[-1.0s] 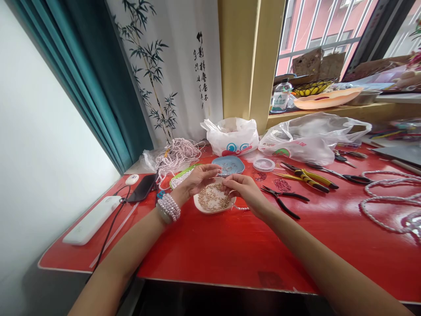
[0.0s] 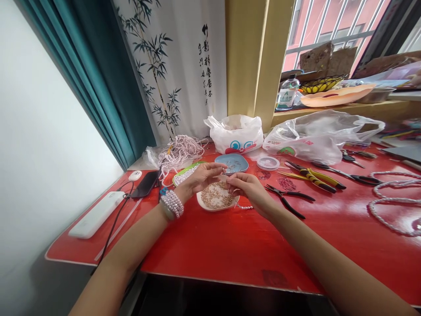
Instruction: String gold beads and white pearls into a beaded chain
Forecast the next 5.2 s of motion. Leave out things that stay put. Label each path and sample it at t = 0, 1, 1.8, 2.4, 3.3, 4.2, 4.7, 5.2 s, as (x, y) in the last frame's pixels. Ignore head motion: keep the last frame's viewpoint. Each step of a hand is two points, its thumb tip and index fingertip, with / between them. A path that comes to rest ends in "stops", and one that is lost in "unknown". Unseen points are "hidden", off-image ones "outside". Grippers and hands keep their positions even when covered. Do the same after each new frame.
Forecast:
left hand: (223, 170)/(225, 168) (224, 175)/(226, 175) (220, 194)/(221, 195) (222, 183)/(221, 184) (223, 171)/(223, 169) (223, 174)/(223, 171) (224, 173)/(223, 171) (226, 177)/(224, 173)

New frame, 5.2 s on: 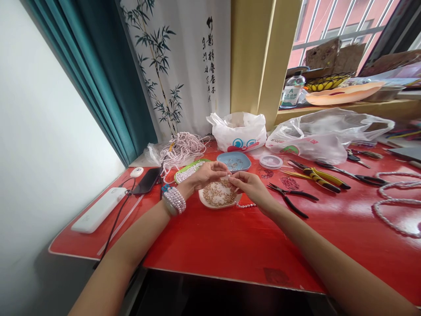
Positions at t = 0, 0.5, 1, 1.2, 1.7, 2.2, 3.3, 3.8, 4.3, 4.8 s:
left hand: (229, 175)/(227, 171) (196, 171)/(198, 170) (202, 175)/(204, 174) (207, 171)/(206, 170) (223, 165)/(224, 163) (225, 169)/(225, 165) (225, 169)/(226, 165) (226, 171)/(227, 166) (225, 172)/(226, 164) (227, 173)/(227, 169)

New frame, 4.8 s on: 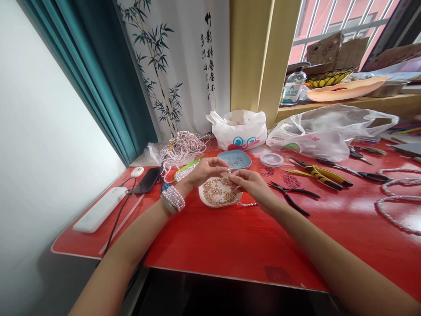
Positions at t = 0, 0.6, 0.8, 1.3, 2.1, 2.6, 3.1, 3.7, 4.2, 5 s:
pearl and gold beaded chain: (240, 204) (241, 203) (242, 202) (243, 203) (242, 204) (241, 204) (241, 205) (241, 203) (242, 203) (251, 202)
left hand: (227, 171)/(227, 168) (229, 168)/(227, 168) (229, 168)/(228, 169) (220, 192)/(222, 192) (224, 170)/(224, 168) (229, 171)/(229, 172) (230, 170)/(230, 172) (228, 170)/(230, 171) (228, 169)/(227, 169) (242, 177)/(242, 180)
right hand: (228, 175)/(230, 182) (230, 173)/(230, 178) (231, 175)/(232, 180) (233, 172)/(234, 179) (233, 175)/(234, 181) (230, 178)/(232, 183) (230, 178)/(233, 184) (228, 177)/(230, 183) (232, 174)/(228, 176) (246, 159)/(246, 162)

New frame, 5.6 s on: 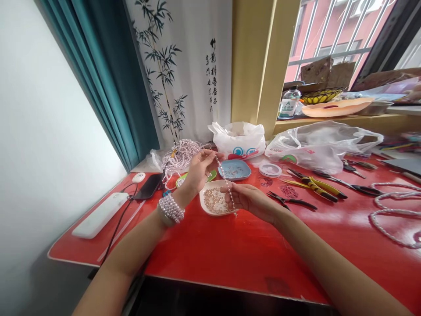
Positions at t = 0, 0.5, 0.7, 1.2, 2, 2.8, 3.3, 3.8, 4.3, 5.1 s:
pearl and gold beaded chain: (228, 185) (222, 177) (222, 175) (216, 171) (217, 169) (219, 169) (222, 172) (223, 172) (224, 172) (227, 174)
left hand: (216, 154)/(215, 155) (207, 150)/(205, 151) (204, 148)/(202, 149) (199, 146)/(198, 147) (198, 150)/(197, 148) (201, 152)/(199, 151) (202, 153)/(201, 152) (203, 154)/(201, 153) (204, 155)/(203, 153) (208, 156)/(205, 155)
right hand: (230, 184)/(224, 193) (231, 183)/(226, 190) (232, 186)/(226, 192) (231, 190)/(228, 195) (236, 190)/(231, 193) (238, 190)/(233, 192) (237, 189)/(239, 195) (236, 188)/(239, 193) (238, 187)/(240, 194) (239, 185)/(237, 192)

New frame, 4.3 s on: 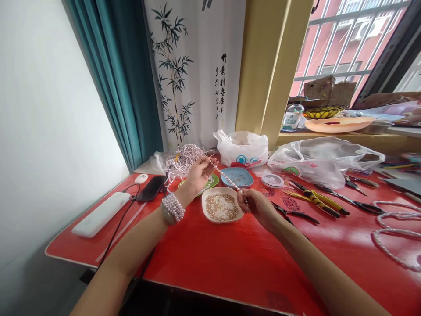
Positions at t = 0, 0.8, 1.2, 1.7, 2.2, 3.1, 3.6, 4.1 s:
pearl and gold beaded chain: (229, 179) (232, 181) (234, 185) (235, 187) (237, 189) (241, 193) (246, 199) (253, 215)
left hand: (210, 161)/(208, 159) (213, 163)/(211, 161) (216, 164)/(213, 164) (218, 165)/(216, 165) (222, 167)/(218, 167) (226, 171)/(222, 171) (228, 173)/(224, 174) (230, 176)/(227, 176)

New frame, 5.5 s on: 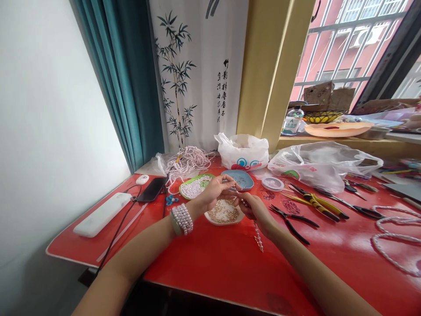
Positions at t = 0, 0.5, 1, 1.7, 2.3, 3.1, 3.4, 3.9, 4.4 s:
pearl and gold beaded chain: (255, 225) (257, 228) (259, 229) (263, 237) (264, 239) (265, 239) (267, 232) (269, 234) (271, 235)
left hand: (237, 182)/(233, 184) (237, 184)/(234, 186) (238, 185)/(236, 188) (239, 187)/(238, 189) (239, 186)/(237, 188) (238, 188)/(235, 186) (234, 183)/(231, 181) (237, 187)/(234, 185) (215, 177)/(214, 175)
right hand: (239, 195)/(238, 205) (238, 194)/(240, 207) (236, 194)/(233, 203) (239, 194)/(240, 206) (240, 196)/(239, 205) (243, 197)/(237, 202) (243, 193)/(240, 200) (237, 193)/(234, 195) (238, 193)/(235, 196)

